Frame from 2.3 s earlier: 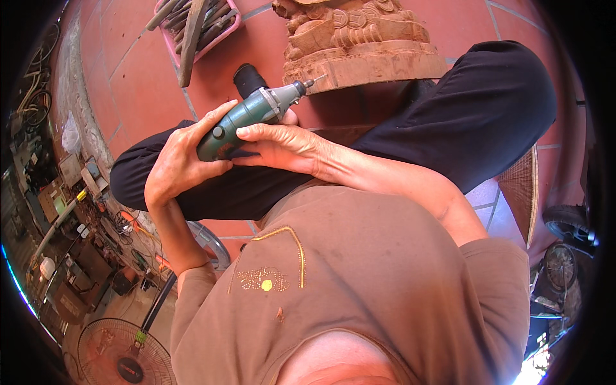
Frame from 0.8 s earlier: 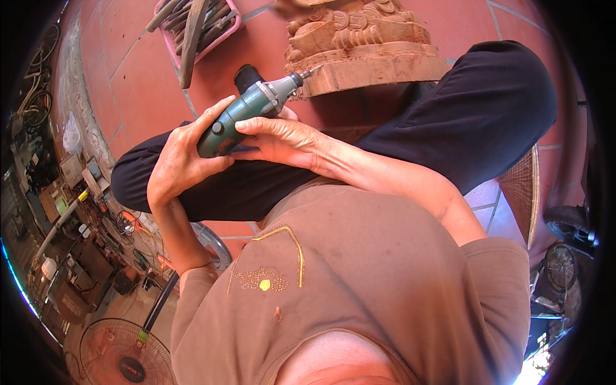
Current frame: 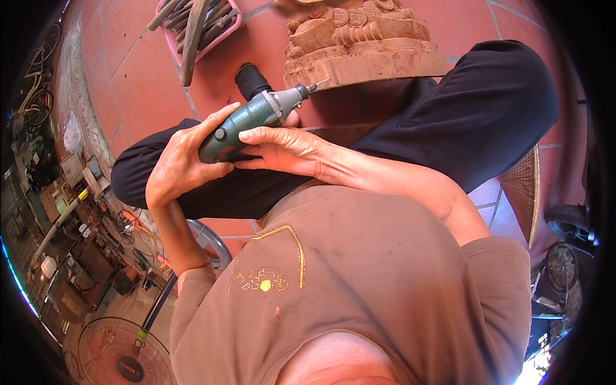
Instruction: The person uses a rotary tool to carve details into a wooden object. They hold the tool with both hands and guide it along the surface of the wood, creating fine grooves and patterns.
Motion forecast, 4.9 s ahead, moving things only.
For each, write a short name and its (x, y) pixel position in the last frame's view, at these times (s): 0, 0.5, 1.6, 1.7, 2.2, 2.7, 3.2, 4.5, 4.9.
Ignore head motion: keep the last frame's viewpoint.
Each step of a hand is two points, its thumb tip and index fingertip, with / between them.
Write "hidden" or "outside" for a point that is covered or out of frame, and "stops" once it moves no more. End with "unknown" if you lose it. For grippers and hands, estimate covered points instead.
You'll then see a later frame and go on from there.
right hand: (241, 137)/(228, 126) (242, 142)/(228, 131) (238, 125)/(229, 107) (239, 128)/(229, 110) (242, 138)/(227, 127) (240, 137)/(225, 127) (237, 131)/(227, 116) (241, 143)/(227, 133) (239, 134)/(228, 117)

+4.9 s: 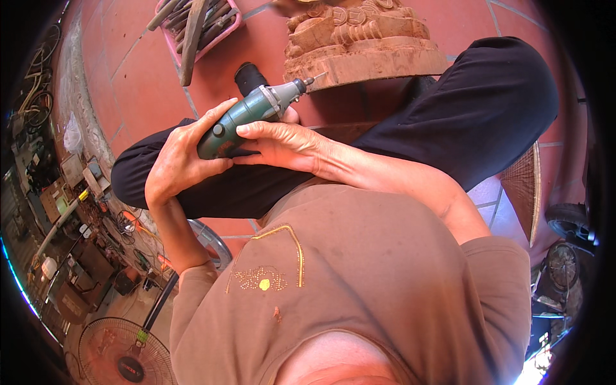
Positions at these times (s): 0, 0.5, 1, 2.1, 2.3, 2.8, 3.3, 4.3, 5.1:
green rotary carving tool: (247, 115) (246, 106) (247, 111) (254, 117) (260, 111) (264, 109) stops
left hand: (225, 165)/(234, 99) (226, 156)/(231, 90) (223, 165)/(230, 100) (224, 171)/(240, 99) (231, 161)/(248, 91) (230, 161)/(252, 90) (234, 158)/(255, 88) stops
right hand: (238, 133)/(228, 117) (237, 122)/(227, 107) (237, 130)/(226, 116) (244, 136)/(228, 122) (250, 131)/(234, 114) (252, 129)/(235, 113) (254, 128)/(237, 112) (255, 128)/(240, 106) (255, 125)/(238, 105)

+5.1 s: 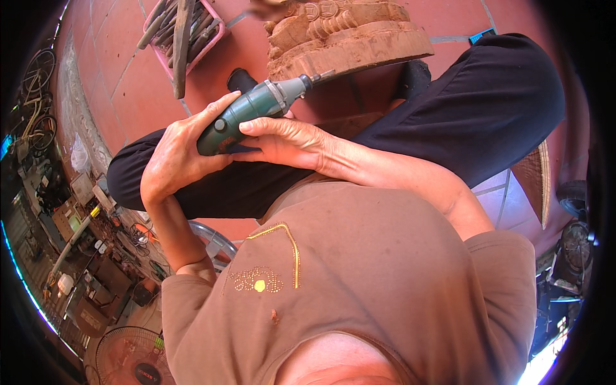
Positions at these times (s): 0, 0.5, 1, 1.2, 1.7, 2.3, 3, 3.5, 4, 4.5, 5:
green rotary carving tool: (249, 109) (249, 111) (248, 107) (248, 106) (245, 101) (241, 92) (232, 90) (238, 95) (241, 94) stops
left hand: (226, 159)/(236, 91) (225, 160)/(237, 91) (226, 156)/(235, 89) (224, 157)/(234, 88) (221, 155)/(230, 85) (220, 145)/(225, 77) (207, 134)/(220, 68) (219, 139)/(224, 76) (221, 138)/(227, 74) stops
right hand: (241, 129)/(226, 112) (240, 131)/(226, 113) (239, 128)/(227, 109) (240, 126)/(227, 107) (239, 119)/(224, 105) (232, 108)/(217, 102) (225, 104)/(209, 99) (229, 109)/(212, 108) (231, 107)/(217, 105) stops

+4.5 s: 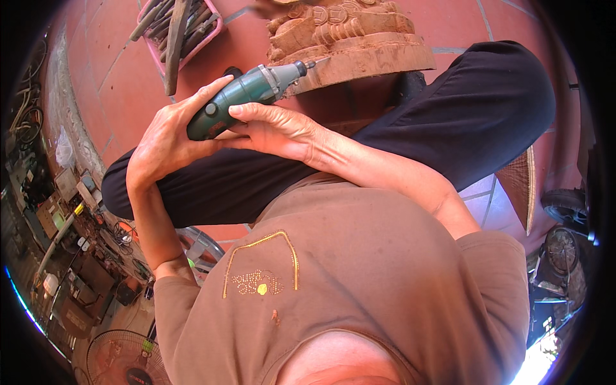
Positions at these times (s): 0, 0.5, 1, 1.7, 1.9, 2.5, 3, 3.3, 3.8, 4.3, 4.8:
green rotary carving tool: (242, 95) (242, 96) (243, 101) (246, 106) (245, 108) (246, 111) (244, 106) (243, 103) (241, 99) stops
left hand: (211, 142)/(227, 77) (214, 144)/(229, 77) (214, 147)/(232, 81) (214, 152)/(236, 85) (214, 154)/(235, 86) (214, 156)/(237, 87) (214, 152)/(234, 84) (211, 150)/(232, 83) (209, 147)/(227, 80) stops
right hand: (232, 110)/(214, 104) (232, 114)/(217, 105) (234, 119)/(221, 106) (237, 123)/(220, 112) (236, 123)/(220, 113) (236, 127)/(220, 115) (235, 122)/(218, 111) (235, 119)/(218, 112) (231, 115)/(215, 110) (230, 111)/(213, 106) (230, 111)/(214, 103)

